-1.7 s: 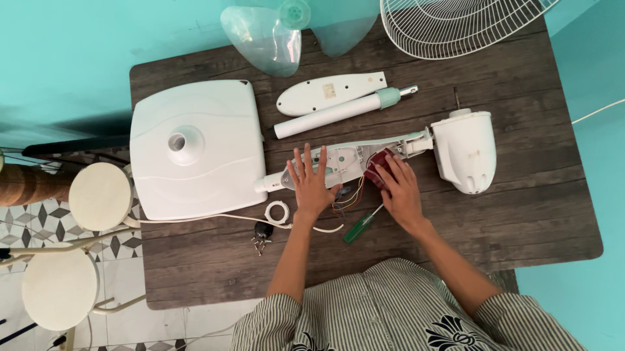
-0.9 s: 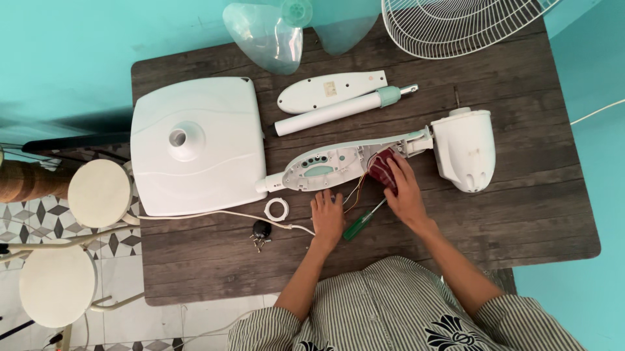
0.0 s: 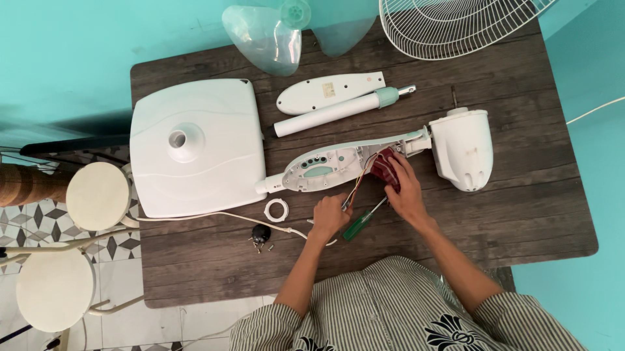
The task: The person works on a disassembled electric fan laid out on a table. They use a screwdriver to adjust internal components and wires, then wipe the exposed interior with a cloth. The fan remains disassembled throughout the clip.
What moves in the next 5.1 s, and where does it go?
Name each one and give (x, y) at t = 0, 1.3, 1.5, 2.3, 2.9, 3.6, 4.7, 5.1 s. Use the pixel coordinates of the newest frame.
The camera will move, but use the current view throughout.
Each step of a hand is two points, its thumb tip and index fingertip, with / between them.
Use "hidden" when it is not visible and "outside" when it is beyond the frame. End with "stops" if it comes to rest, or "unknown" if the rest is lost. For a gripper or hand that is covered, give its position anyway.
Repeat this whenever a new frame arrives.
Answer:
dark red cloth: (384, 168) (368, 171) (359, 185) (360, 178) (357, 196) (351, 201) (361, 176) (344, 198)
wired push-button switch assembly: (343, 206) (343, 204) (343, 204) (338, 207) (333, 201) (332, 200) (338, 197) (337, 193)
left hand: (349, 208)/(348, 201) (349, 212)/(347, 194) (346, 209)/(337, 185) (347, 213)/(339, 199) (349, 208)/(334, 196) (333, 185)/(332, 185) (332, 184)/(341, 182) (329, 188)/(341, 179)
right hand: (390, 186)/(391, 157) (374, 190)/(372, 164) (366, 204)/(362, 178) (369, 198)/(362, 174) (366, 216)/(358, 192) (361, 220)/(354, 195) (370, 197)/(361, 176) (357, 220)/(345, 203)

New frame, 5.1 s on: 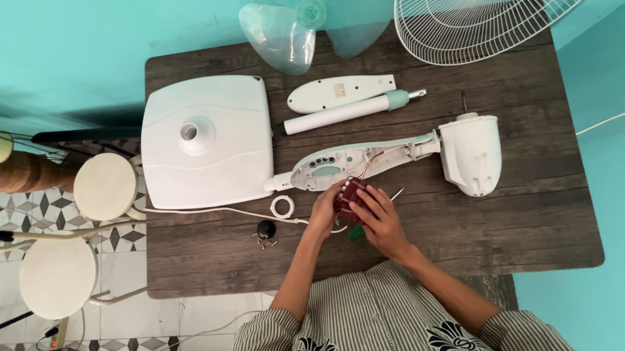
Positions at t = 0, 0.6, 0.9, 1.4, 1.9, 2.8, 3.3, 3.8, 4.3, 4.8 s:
dark red cloth: (351, 198) (367, 181) (351, 202) (370, 179) (353, 195) (352, 201) (371, 175) (360, 194) (372, 182) (373, 182)
wired push-button switch assembly: (344, 193) (348, 195) (350, 196) (352, 197) hidden hidden (355, 201) (349, 198) (354, 196) (353, 189)
left hand: (335, 188)/(347, 179) (343, 191)/(351, 178) (340, 190)/(348, 178) (346, 192)/(352, 180) (339, 190)/(350, 181) (342, 193)/(350, 181) (348, 196)/(356, 186) (344, 190)/(352, 180) (362, 209)/(355, 185) (347, 202)/(350, 183)
right hand: (363, 220)/(351, 203) (377, 201)/(367, 182) (364, 223)/(351, 206) (378, 200)/(370, 179) (366, 215)/(353, 198) (364, 221)/(351, 206) (381, 196)/(373, 173) (370, 216)/(361, 198) (382, 202)/(374, 181) (382, 203)/(376, 183)

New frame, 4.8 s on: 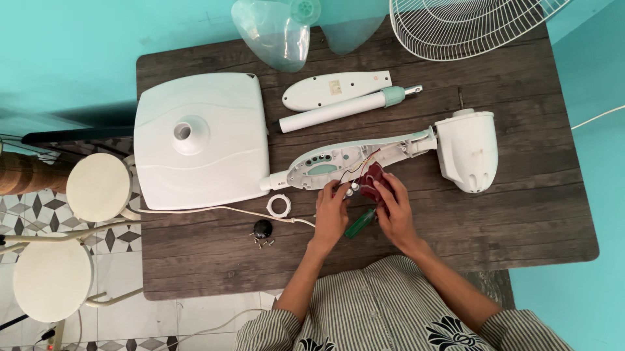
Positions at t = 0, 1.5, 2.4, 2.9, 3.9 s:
dark red cloth: (372, 182) (367, 185) (386, 200) (363, 190) (358, 192)
left hand: (345, 202)/(349, 183) (348, 205)/(351, 189) (343, 206)/(346, 196) (346, 207)/(346, 199) (342, 201)/(340, 196)
right hand: (381, 203)/(375, 183) (380, 207)/(369, 190) (393, 210)/(390, 185) (380, 210)/(371, 188) (374, 213)/(362, 193)

